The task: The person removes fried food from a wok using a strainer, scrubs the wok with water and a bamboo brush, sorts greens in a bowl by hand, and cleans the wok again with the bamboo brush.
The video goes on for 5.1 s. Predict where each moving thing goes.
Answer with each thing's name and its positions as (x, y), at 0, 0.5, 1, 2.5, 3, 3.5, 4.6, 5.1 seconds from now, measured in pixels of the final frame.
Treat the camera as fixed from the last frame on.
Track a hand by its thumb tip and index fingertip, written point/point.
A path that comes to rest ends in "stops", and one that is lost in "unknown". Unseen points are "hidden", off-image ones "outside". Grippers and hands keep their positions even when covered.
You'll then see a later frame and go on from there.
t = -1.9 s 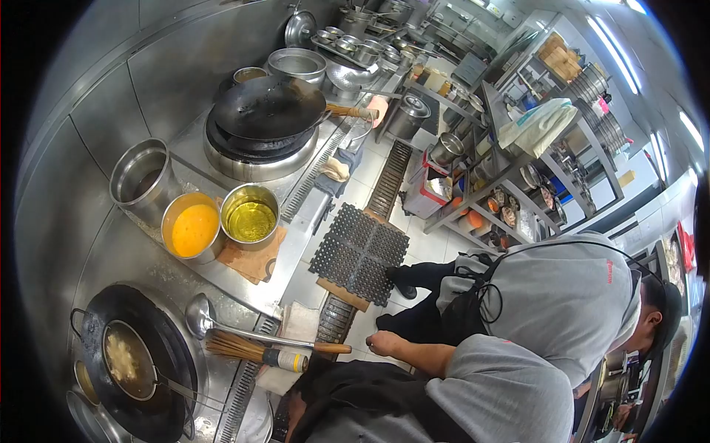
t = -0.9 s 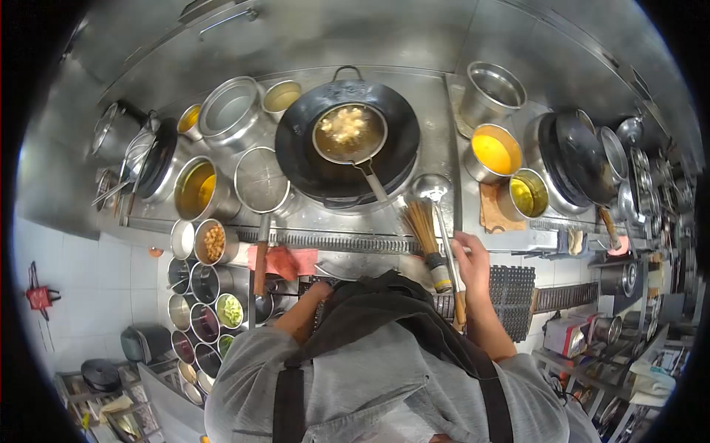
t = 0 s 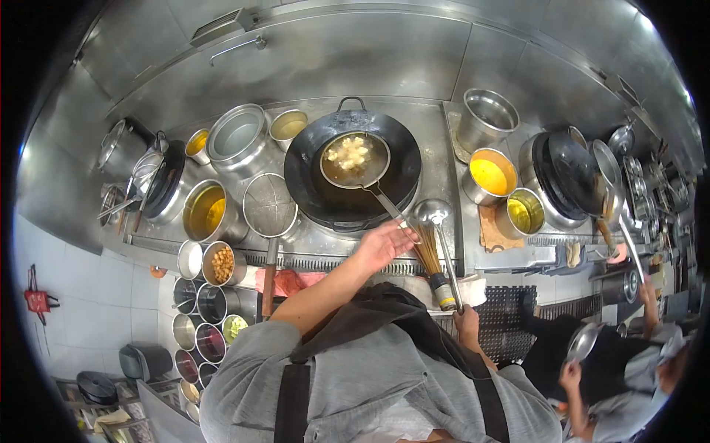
mesh strainer with metal handle: (357, 165) (349, 155) (350, 145) (359, 175) stops
steel ladle with wooden handle: (445, 255) (461, 244) (429, 165) (433, 191) (551, 194) (579, 194) (446, 254) hidden
left hand: (394, 223)/(403, 222) (366, 215)/(367, 213) (345, 251)/(347, 248) (355, 255)/(357, 248) (340, 245)/(356, 253) (341, 277)/(347, 281) (311, 316)/(311, 313) (275, 345)/(281, 346)
right hand: (457, 313)/(462, 312) (465, 310)/(467, 314) (445, 244)/(450, 230) (458, 248)/(441, 238) (546, 233)/(541, 231) (567, 219)/(572, 216) (455, 307)/(458, 290) (400, 218)/(404, 218)

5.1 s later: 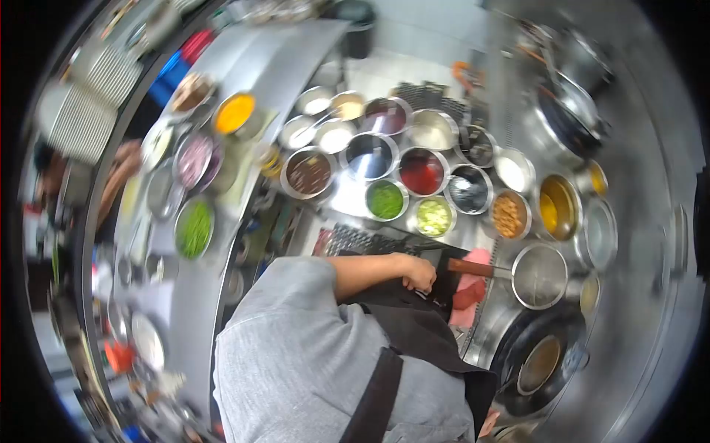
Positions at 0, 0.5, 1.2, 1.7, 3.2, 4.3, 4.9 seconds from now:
mesh strainer with metal handle: (538, 367) (538, 367) (564, 363) (553, 399) (557, 358) outside outside
left hand: (428, 290)/(422, 290) (304, 317)/(302, 311) (376, 282)/(374, 278) (327, 285)/(326, 282) (395, 261)/(388, 258) (473, 306)/(488, 286) (467, 304)/(477, 288)
right hand: (498, 414)/(493, 410) (516, 381)/(510, 374) (527, 397)/(529, 390) (492, 432)/(494, 429) (518, 386)/(519, 381) outside outside

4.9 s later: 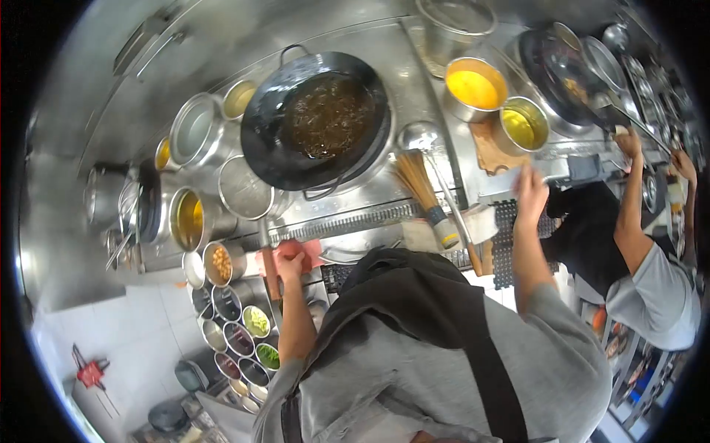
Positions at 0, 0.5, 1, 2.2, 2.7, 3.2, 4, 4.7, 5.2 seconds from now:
dark red cloth: (292, 254) (284, 233) (310, 201) (298, 194) (298, 193) (296, 195) (287, 202) (291, 211) (286, 211)
left hand: (302, 253)/(285, 250) (281, 229)/(282, 220) (289, 186)/(303, 186) (294, 190)/(295, 183) (293, 188)/(295, 181) (289, 189)/(291, 185) (281, 197)/(284, 193) (287, 207)/(285, 198) (290, 209)/(281, 201)
right hand: (526, 168)/(521, 179) (472, 217)/(471, 214) (453, 241)/(453, 236) (430, 310)/(430, 312) (411, 296)/(416, 294) (424, 315)/(424, 315) (417, 304)/(419, 302) (441, 290)/(442, 291) (469, 283)/(469, 285)

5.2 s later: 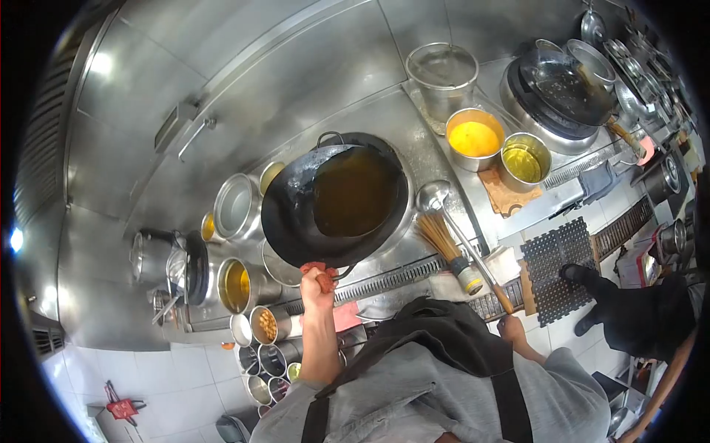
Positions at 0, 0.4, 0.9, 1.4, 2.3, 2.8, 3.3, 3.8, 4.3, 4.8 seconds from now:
black two-handled wok: (333, 200) (360, 151) (369, 93) (367, 77) (371, 59) (380, 43) (350, 64) (342, 202) (334, 196) (331, 196)
steel ladle with wooden handle: (463, 240) (463, 240) (463, 240) (463, 240) (463, 240) (463, 240) (463, 240) (461, 235) (457, 225) (319, 169)
dark red cloth: (321, 276) (327, 225) (331, 140) (329, 105) (335, 61) (347, 17) (291, 76) (312, 271) (333, 265) (326, 315)
left hand: (323, 273)/(314, 267) (325, 217)/(325, 209) (331, 128)/(333, 127) (329, 91)/(332, 90) (338, 46)/(344, 53) (350, 11)/(355, 13) (291, 67)/(291, 66) (311, 267)/(312, 263) (322, 256)/(330, 252) (334, 318)/(315, 307)
right hand: (501, 324)/(502, 326) (504, 335)/(503, 340) (500, 344)/(499, 348) (502, 349)/(502, 351) (503, 347)/(500, 352) (508, 351)/(503, 355) (523, 336)/(520, 339) (494, 301)/(498, 287) (485, 290)/(487, 290) (344, 232)/(346, 220)

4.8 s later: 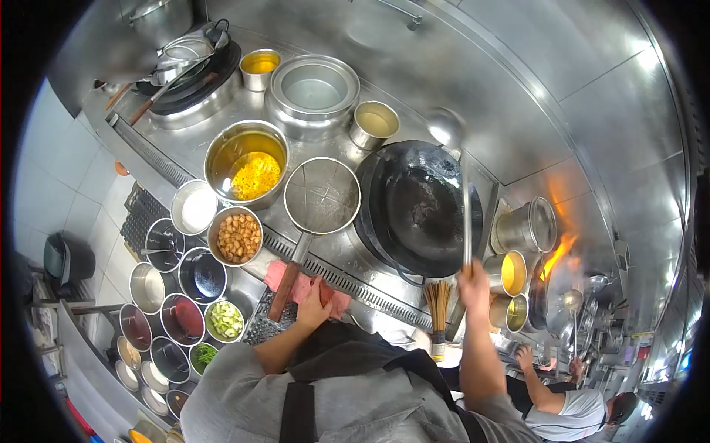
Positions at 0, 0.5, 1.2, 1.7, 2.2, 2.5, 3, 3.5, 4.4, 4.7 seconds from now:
steel ladle with wooden handle: (466, 199) (405, 128) (372, 127) (431, 236) (472, 242) (462, 288) (447, 306) (442, 225) (393, 139) (469, 192)
dark red cloth: (325, 292) (318, 291) (320, 289) (320, 290) (319, 291) (310, 326) (330, 374) (309, 355) (274, 303) (326, 328)
left hand: (330, 301)/(318, 275) (325, 299)/(311, 276) (327, 298)/(315, 275) (328, 297)/(320, 274) (326, 295)/(315, 273) (320, 331)/(307, 307) (336, 384)/(328, 359) (316, 363)/(306, 337) (281, 307)/(269, 281) (336, 331)/(329, 310)
right hand: (459, 275)/(464, 266) (416, 175)/(420, 167) (388, 152)/(383, 152) (468, 290)/(455, 284) (458, 294)/(468, 279) (457, 349)/(467, 327) (440, 377)/(453, 360) (434, 317)/(448, 294) (410, 176)/(404, 171) (484, 243)/(481, 231)

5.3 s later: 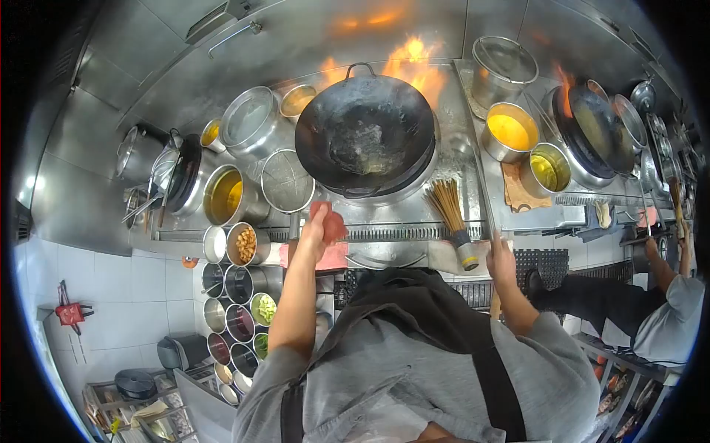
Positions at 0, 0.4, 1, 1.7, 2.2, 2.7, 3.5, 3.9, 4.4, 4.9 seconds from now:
black two-handled wok: (365, 133) (366, 132) (361, 134) (351, 133) (356, 134) (354, 133) (356, 133) (352, 135) (338, 131) (352, 126)
steel ladle with wooden handle: (486, 205) (476, 210) (436, 169) stops
bamboo wok brush: (453, 224) (453, 224) (434, 165) (363, 148) (352, 152) (332, 105) (389, 101) (346, 172) (407, 153) (380, 202)
dark red cloth: (330, 223) (354, 194) (333, 192) (328, 192) (331, 194) (327, 193) (330, 195) (317, 194) (283, 185) (294, 200)
left hand: (325, 205)/(332, 209) (359, 184)/(358, 182) (336, 191)/(335, 183) (331, 190)/(332, 185) (332, 193)/(334, 187) (331, 191)/(331, 184) (333, 192)/(333, 185) (319, 193)/(320, 186) (286, 188)/(288, 178) (302, 206)/(286, 186)
right hand: (493, 253)/(497, 231) (490, 261)/(494, 243) (452, 208)/(463, 183) (375, 143)/(373, 131) (367, 160)/(364, 145) (338, 123)/(339, 108) (398, 116)/(397, 100) (371, 178)/(368, 160) (439, 180)/(441, 160) (413, 225)/(411, 207)

